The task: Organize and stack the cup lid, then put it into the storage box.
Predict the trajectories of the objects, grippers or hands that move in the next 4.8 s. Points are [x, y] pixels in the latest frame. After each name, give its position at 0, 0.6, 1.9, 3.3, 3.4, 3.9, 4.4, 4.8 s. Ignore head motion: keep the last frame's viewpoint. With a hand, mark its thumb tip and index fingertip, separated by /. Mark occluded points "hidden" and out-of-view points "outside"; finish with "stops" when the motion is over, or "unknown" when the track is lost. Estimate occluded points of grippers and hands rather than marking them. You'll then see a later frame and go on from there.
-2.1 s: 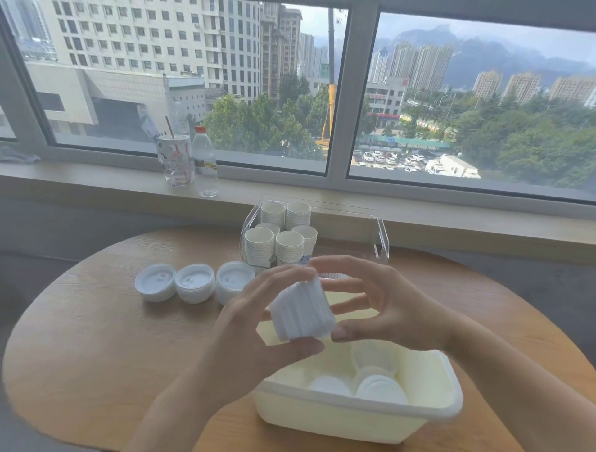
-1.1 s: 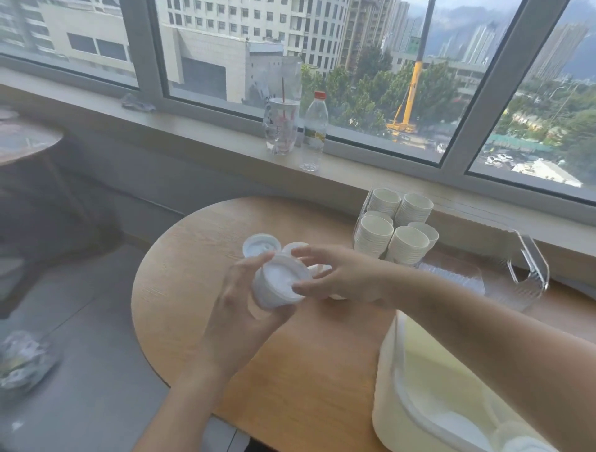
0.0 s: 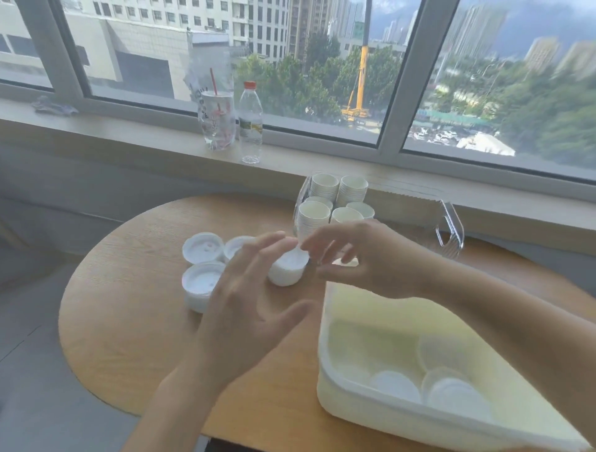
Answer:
nested white cup lids: [458, 399] [458, 399] [431, 308] [331, 286] [324, 285] [323, 286] [348, 289] [396, 299]
white plastic cup lid: hidden hidden hidden [347, 354] [347, 354] [352, 345] [382, 322] [429, 298]
left hand: [313, 301]/[295, 242] [405, 349]/[415, 290] [426, 348]/[434, 284] [351, 334]/[334, 252] [344, 335]/[324, 252] [343, 332]/[321, 250] [369, 333]/[353, 254] [425, 348]/[406, 256]
right hand: [317, 271]/[303, 252] [462, 394]/[418, 357] [433, 329]/[417, 279] [352, 378]/[328, 312] [347, 383]/[324, 315] [354, 369]/[332, 312] [385, 349]/[366, 287] [437, 346]/[429, 254]

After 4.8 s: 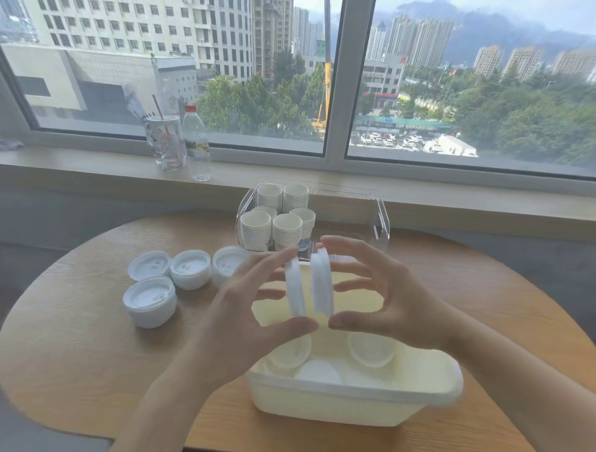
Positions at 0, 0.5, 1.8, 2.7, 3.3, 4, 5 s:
nested white cup lids: [295, 287] [319, 290] [218, 290] [300, 287] [296, 295] [293, 300] [301, 299]
white plastic cup lid: [291, 350] [291, 350] [284, 329] [311, 285] hidden hidden hidden
white plastic cup lid: [372, 348] [372, 348] [372, 348] [372, 348] [372, 348] [340, 329] [313, 297]
left hand: [317, 325]/[300, 248] [335, 328]/[320, 247] [238, 322]/[221, 257] [316, 330]/[306, 253] [313, 324]/[312, 266] [309, 329]/[309, 271] [319, 339]/[306, 258]
right hand: [332, 323]/[323, 245] [336, 333]/[324, 250] [285, 350]/[261, 301] [319, 317]/[303, 256] [346, 341]/[322, 283] [345, 348]/[320, 301] [328, 335]/[310, 253]

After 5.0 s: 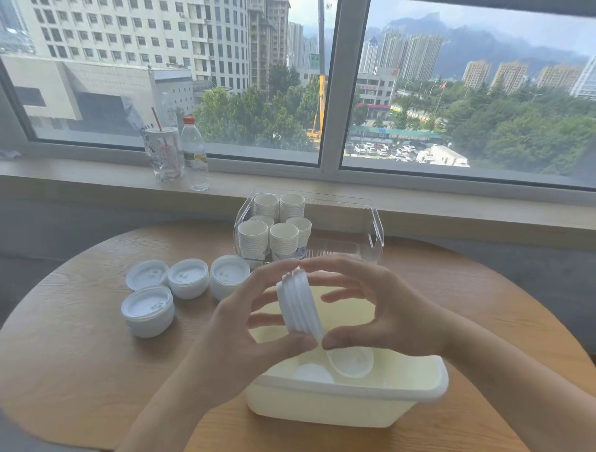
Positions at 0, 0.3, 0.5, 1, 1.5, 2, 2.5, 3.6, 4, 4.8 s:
nested white cup lids: [299, 305] [297, 304] [277, 302] [268, 309] [275, 308] [288, 306] [282, 307] [283, 290] [264, 289] [268, 296]
white plastic cup lid: [351, 360] [351, 360] [351, 360] [347, 358] [307, 298] [301, 303] hidden hidden hidden hidden
white plastic cup lid: [313, 375] [313, 375] [313, 375] [313, 375] [313, 375] [313, 375] [313, 375] [312, 364] [303, 311] [324, 285]
left hand: [317, 344]/[303, 265] [318, 340]/[311, 273] [295, 333]/[289, 274] [282, 340]/[277, 280] [293, 340]/[283, 277] [305, 343]/[294, 274] [300, 336]/[295, 274] [297, 320]/[294, 263] [279, 320]/[271, 260] [292, 325]/[278, 268]
right hand: [325, 340]/[307, 261] [322, 338]/[309, 266] [324, 345]/[307, 285] [361, 381]/[324, 338] [319, 328]/[304, 263] [317, 342]/[299, 261] [308, 330]/[294, 268] [328, 377]/[294, 339] [310, 336]/[295, 277] [321, 318]/[320, 249]

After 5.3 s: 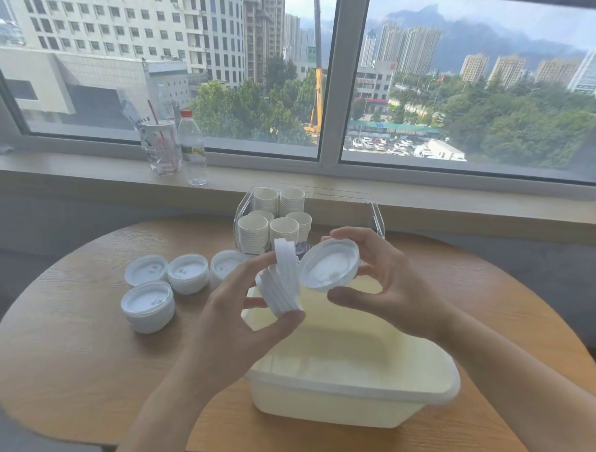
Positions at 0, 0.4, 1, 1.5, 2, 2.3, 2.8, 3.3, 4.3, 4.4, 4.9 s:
nested white cup lids: [278, 288] [287, 294] [283, 297] [276, 292] [288, 287] [290, 290] [285, 288] [288, 295] [288, 272] [291, 275] [299, 283]
white plastic cup lid: [330, 265] [335, 273] [349, 271] [355, 270] [341, 302] [345, 306] [338, 305] [336, 298] hidden hidden hidden
left hand: [299, 316]/[287, 260] [304, 323]/[293, 264] [305, 322]/[292, 263] [301, 317]/[288, 261] [307, 321]/[288, 248] [310, 325]/[296, 253] [307, 321]/[291, 256] [313, 325]/[301, 261] [316, 297]/[298, 240] [317, 301]/[301, 242] [323, 321]/[307, 242]
right hand: [331, 296]/[333, 239] [313, 302]/[313, 235] [314, 291]/[316, 236] [317, 299]/[323, 241] [315, 310]/[304, 276] [315, 314]/[296, 280] [309, 306]/[295, 278] [306, 317]/[296, 277] [299, 278]/[292, 243] [306, 285]/[296, 245] [324, 316]/[306, 250]

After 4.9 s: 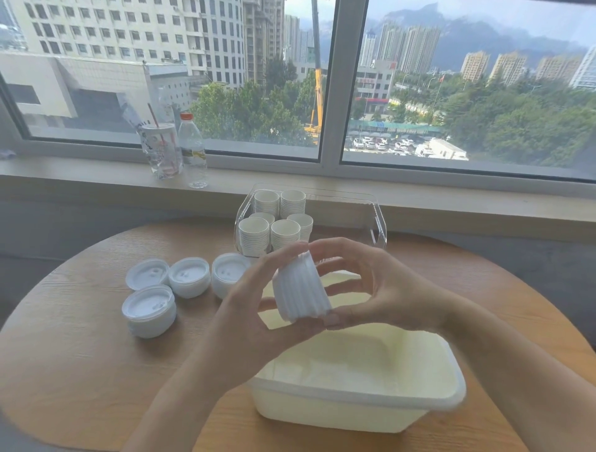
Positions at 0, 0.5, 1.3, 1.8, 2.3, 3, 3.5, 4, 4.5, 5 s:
stack of white cup lids: [149, 311] [149, 311] [149, 311] [149, 311] [149, 311] [149, 311] [149, 311] [147, 309] [158, 281] [223, 266]
nested white cup lids: [301, 288] [300, 279] [297, 287] [285, 270] [293, 290] [288, 336] [278, 332] stops
left hand: [325, 326]/[308, 246] [325, 322]/[302, 241] [327, 327]/[310, 245] [306, 303]/[275, 236] [267, 310]/[256, 261] [243, 318]/[250, 286] [229, 310]/[239, 283] [176, 324]/[138, 280] [182, 305]/[145, 259] [234, 288]/[203, 232]
right hand: [326, 321]/[307, 254] [315, 306]/[314, 246] [309, 320]/[301, 254] [311, 279]/[295, 236] [307, 312]/[297, 269] [294, 356]/[290, 317] [273, 336]/[279, 302] [198, 285]/[195, 258] [186, 281]/[181, 243] [245, 271]/[233, 232]

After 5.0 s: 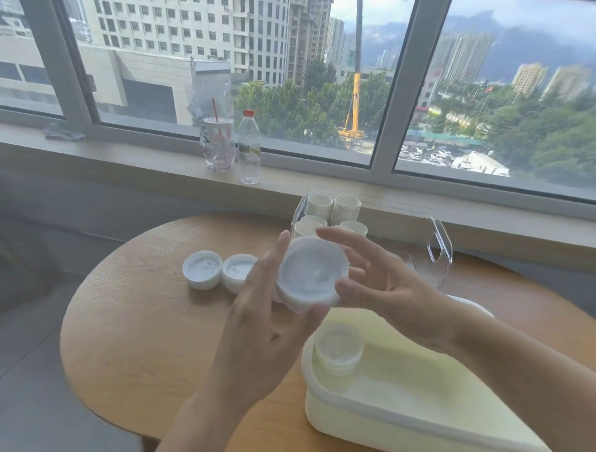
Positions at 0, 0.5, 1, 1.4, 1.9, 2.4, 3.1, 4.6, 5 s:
stack of white cup lids: [312, 274] [376, 350] [384, 402] [365, 406] [359, 403] [348, 390] [363, 388] stops
stack of white cup lids: [282, 277] [282, 277] [282, 277] [282, 277] [282, 277] [282, 277] [285, 274] [394, 298] [409, 331]
left hand: [324, 300]/[289, 235] [327, 338]/[318, 288] [317, 358]/[312, 305] [319, 371]/[313, 314] [321, 374]/[315, 316] [328, 357]/[320, 304] [297, 299]/[270, 258] [406, 328]/[374, 252] [372, 335]/[354, 268]
right hand: [333, 282]/[317, 238] [392, 365]/[371, 315] [405, 419]/[369, 366] [386, 430]/[350, 364] [384, 411]/[351, 358] [365, 395]/[336, 350] [328, 288]/[317, 276] [424, 308]/[402, 272] [430, 332]/[415, 305]

